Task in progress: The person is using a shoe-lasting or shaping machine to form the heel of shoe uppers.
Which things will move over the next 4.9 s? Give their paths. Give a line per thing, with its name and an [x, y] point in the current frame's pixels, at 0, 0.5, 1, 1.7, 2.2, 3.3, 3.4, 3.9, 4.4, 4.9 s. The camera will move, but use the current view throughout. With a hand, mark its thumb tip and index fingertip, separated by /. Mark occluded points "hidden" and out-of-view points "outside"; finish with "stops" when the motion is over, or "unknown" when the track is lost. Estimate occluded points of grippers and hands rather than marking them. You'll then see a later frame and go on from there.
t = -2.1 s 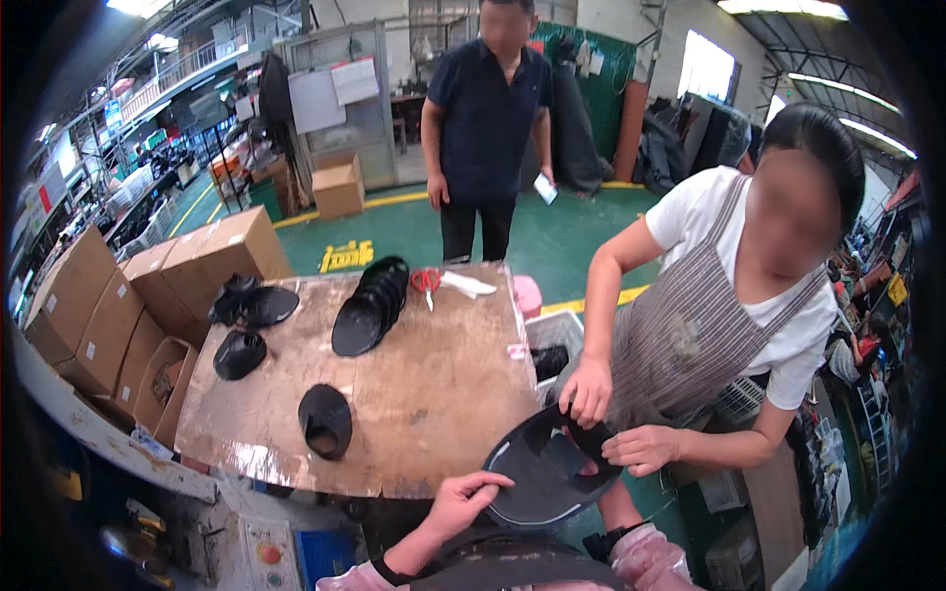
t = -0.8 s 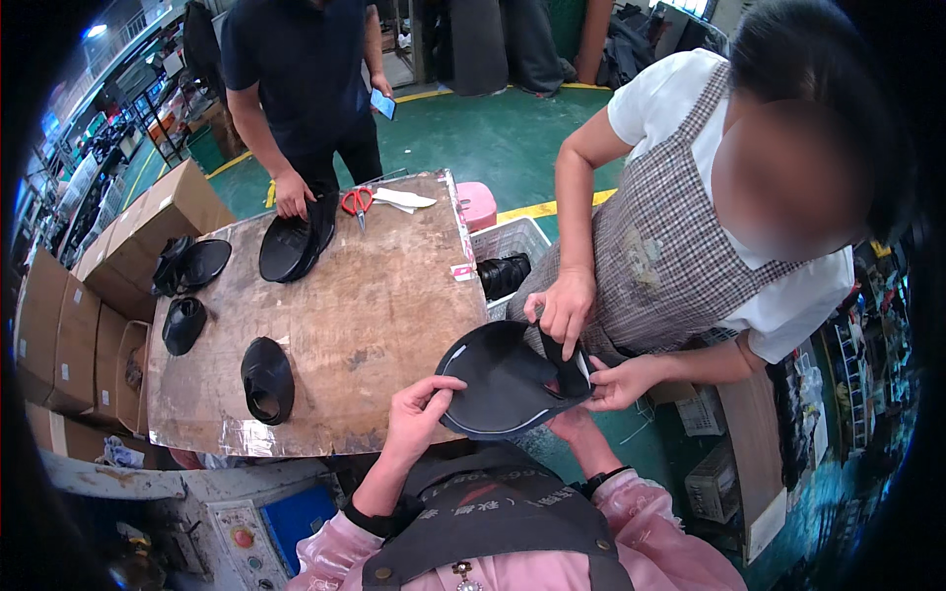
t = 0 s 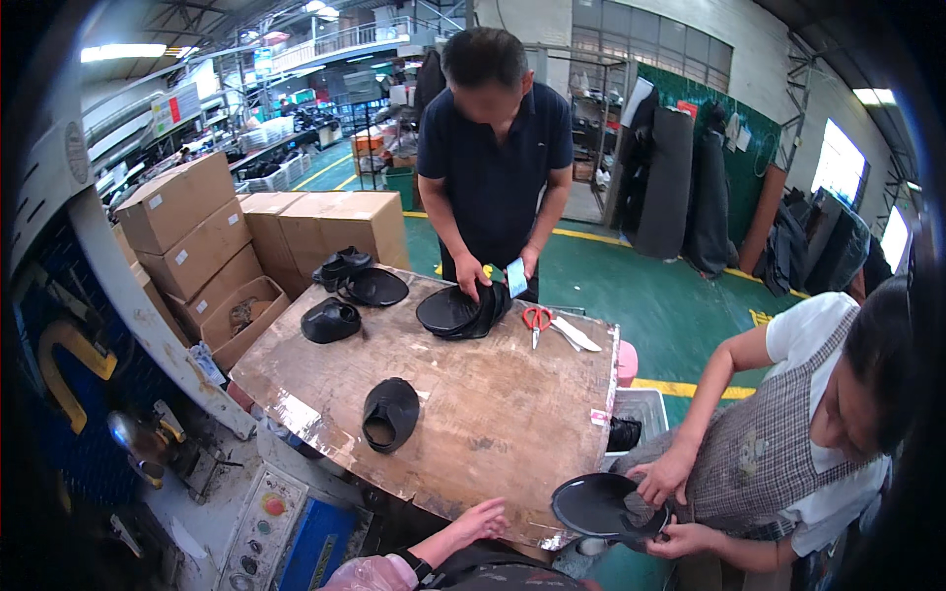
black leather shoe upper: [606, 507] [606, 507] [606, 507] [606, 507] [606, 507] [665, 476] [664, 472] [589, 470] [469, 546] [418, 573]
left hand: [502, 514]/[511, 506] [444, 556]/[451, 555] [420, 538]/[427, 540] [555, 558]/[568, 554] [526, 568]/[533, 566] [599, 523]/[621, 499] [597, 518]/[615, 495] [536, 535]/[551, 523] [438, 566]/[432, 555] [395, 576]/[400, 581]
right hand: [567, 557]/[563, 554] [548, 565]/[539, 559] outside outside outside outside outside [574, 564]/[570, 563] [492, 539]/[475, 542] [423, 564]/[421, 558]

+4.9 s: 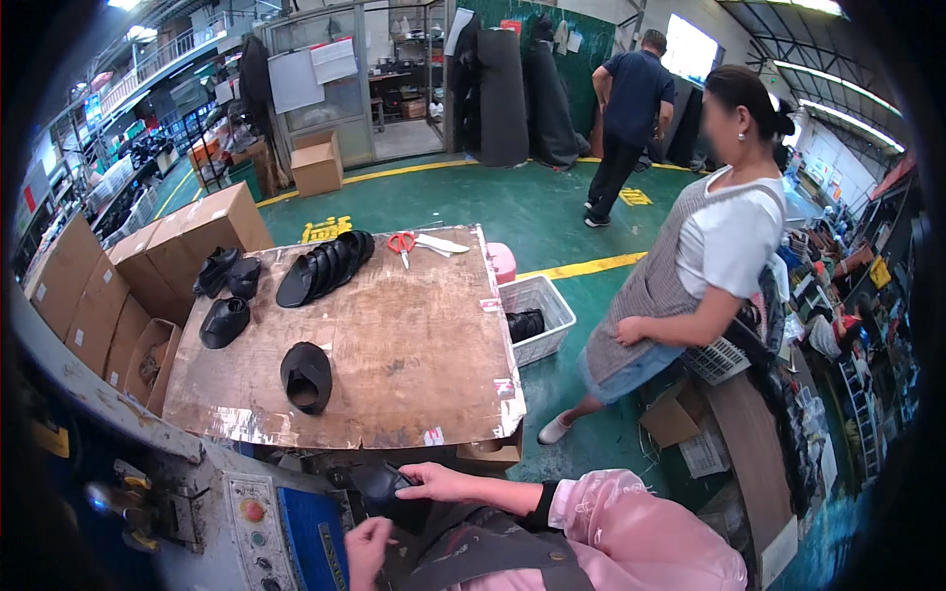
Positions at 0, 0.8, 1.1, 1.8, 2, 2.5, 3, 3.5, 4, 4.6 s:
black leather shoe upper: [387, 492] outside outside [203, 566] [207, 557] [157, 539] [141, 536] [142, 549] hidden [122, 510]
left hand: [383, 524]/[391, 527] [397, 590]/[384, 580] outside/[307, 583] [336, 582]/[328, 575] [343, 571]/[330, 574] [279, 559]/[255, 540] [259, 559]/[241, 543] [254, 576]/[243, 567] [182, 570]/[171, 564] [90, 504]/[97, 503]
right hand: [396, 495]/[392, 492] [393, 582]/[376, 569] [300, 525]/[310, 532] [329, 570]/[318, 565] [344, 552]/[331, 541] [283, 524]/[262, 527] [265, 522]/[240, 524] [256, 527]/[236, 532] [184, 530]/[173, 508] [83, 462]/[96, 474]

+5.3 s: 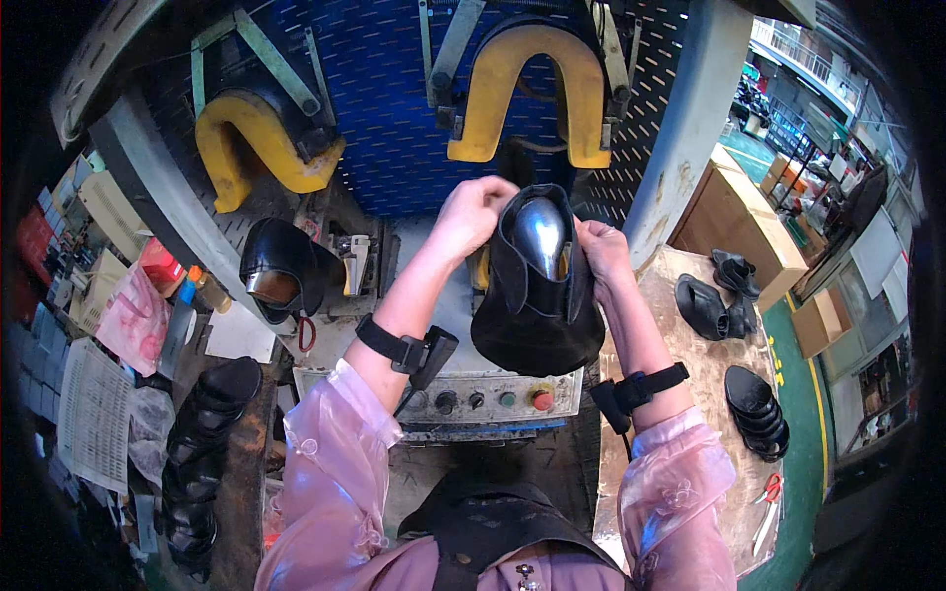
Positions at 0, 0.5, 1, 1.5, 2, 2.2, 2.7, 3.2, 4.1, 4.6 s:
black leather shoe upper: [538, 288] [541, 299] [544, 301] [551, 274] [561, 262] [537, 248] [538, 267] [530, 243] stops
black leather shoe upper: [288, 266] [288, 266] [288, 266] [288, 266] [288, 266] [288, 266] [288, 266] [288, 266] [507, 466] [702, 432]
left hand: [515, 195]/[520, 197] [543, 168]/[559, 206] [561, 241]/[573, 224] [505, 310]/[510, 303] [516, 300]/[526, 297] [505, 284]/[514, 281] [498, 284]/[505, 282] [258, 295]/[251, 278] [469, 470]/[478, 465] [636, 467]/[645, 469]
right hand: [570, 212]/[567, 236] [599, 335]/[568, 323] [543, 322]/[528, 318] [566, 381]/[568, 376] [558, 303]/[565, 296] [550, 277]/[547, 273] [551, 275]/[548, 270] [492, 320]/[484, 319] [494, 496]/[506, 482] [649, 528]/[650, 527]

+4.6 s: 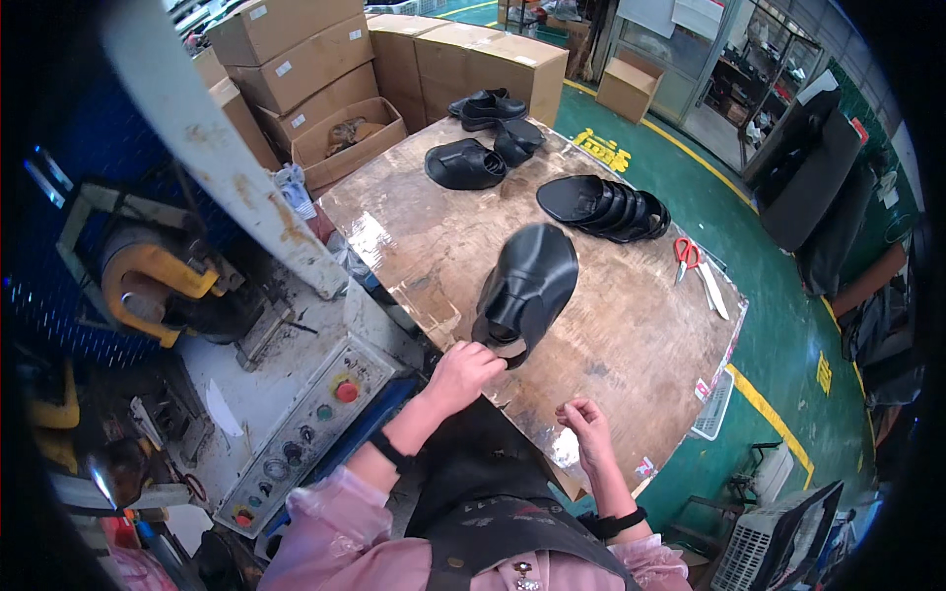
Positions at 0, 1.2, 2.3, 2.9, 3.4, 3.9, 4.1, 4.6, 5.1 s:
black leather shoe upper: [525, 291] [501, 299] stops
black leather shoe upper: [217, 567] [217, 567] [208, 577] [220, 544] [210, 503] [199, 515] [194, 521] [176, 526] [118, 487]
left hand: [488, 373]/[499, 368] [346, 531]/[341, 521] outside [256, 590]/[241, 580] [252, 553]/[236, 533] [237, 567]/[224, 552] [232, 569]/[222, 561] [208, 569]/[198, 567] [98, 473]/[103, 467]
right hand: [566, 408]/[568, 406] [441, 389]/[436, 384] [202, 570]/[206, 569] [265, 589]/[258, 568] [258, 534]/[247, 532] [246, 536]/[233, 534] [245, 542]/[230, 538] [221, 547]/[216, 539] [110, 447]/[112, 443]

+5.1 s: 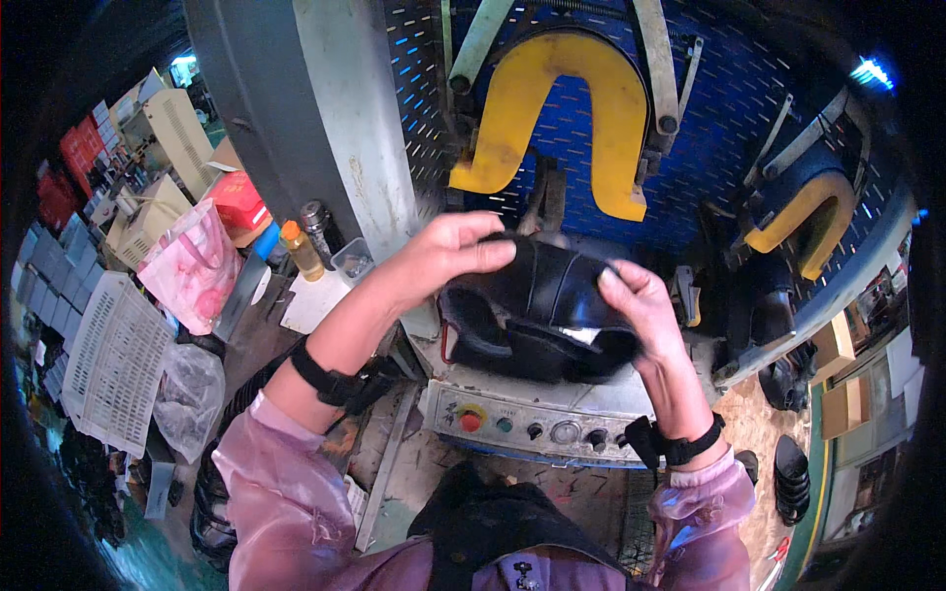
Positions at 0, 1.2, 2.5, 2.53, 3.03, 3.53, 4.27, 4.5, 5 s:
black leather shoe upper: [757, 295] [757, 295] [757, 295] [757, 295] [757, 295] [757, 295] [768, 517] [769, 517] [774, 472]
black leather shoe upper: [538, 307] [544, 333] [582, 315] [583, 315] [562, 260] [545, 279] stops
left hand: [514, 249]/[515, 252] [495, 263]/[579, 237] [525, 327]/[533, 329] [522, 325]/[530, 326] [517, 294]/[528, 284] [513, 318]/[518, 318] [715, 488]/[749, 471] [714, 491]/[738, 484] [729, 502]/[729, 498]
right hand: [596, 280]/[584, 272] [602, 359]/[572, 346] [574, 357]/[584, 347] [565, 355]/[576, 344] [569, 295]/[563, 285] [556, 298]/[551, 301] [747, 505]/[740, 486] [746, 521]/[739, 507] [734, 521]/[738, 509]

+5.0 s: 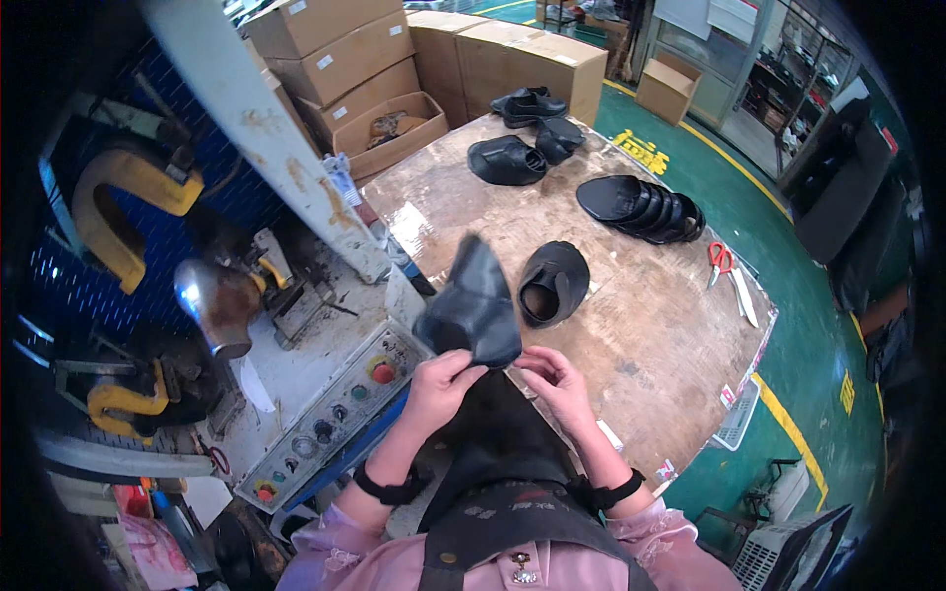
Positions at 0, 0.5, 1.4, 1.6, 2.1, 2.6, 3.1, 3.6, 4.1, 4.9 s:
black leather shoe upper: [473, 310] [546, 277] [546, 287] stops
black leather shoe upper: [234, 547] [234, 547] [234, 547] [234, 547] [244, 549] [230, 548] [217, 549] [264, 424] [304, 386] [281, 390]
left hand: [480, 372]/[475, 369] [536, 318]/[541, 307] [244, 573]/[228, 568] [256, 580]/[239, 573] [256, 581]/[240, 575] [255, 576]/[238, 566] [247, 577]/[247, 564] [307, 482]/[305, 471] [330, 440]/[321, 420] [310, 449]/[303, 449]
right hand: [522, 375]/[522, 354] [566, 417]/[561, 410] [283, 543]/[285, 542] [247, 554]/[247, 549] [240, 548]/[246, 545] [221, 533]/[224, 530] [225, 554]/[224, 544] [323, 475]/[312, 459] [372, 417]/[353, 408] [359, 430]/[338, 416]

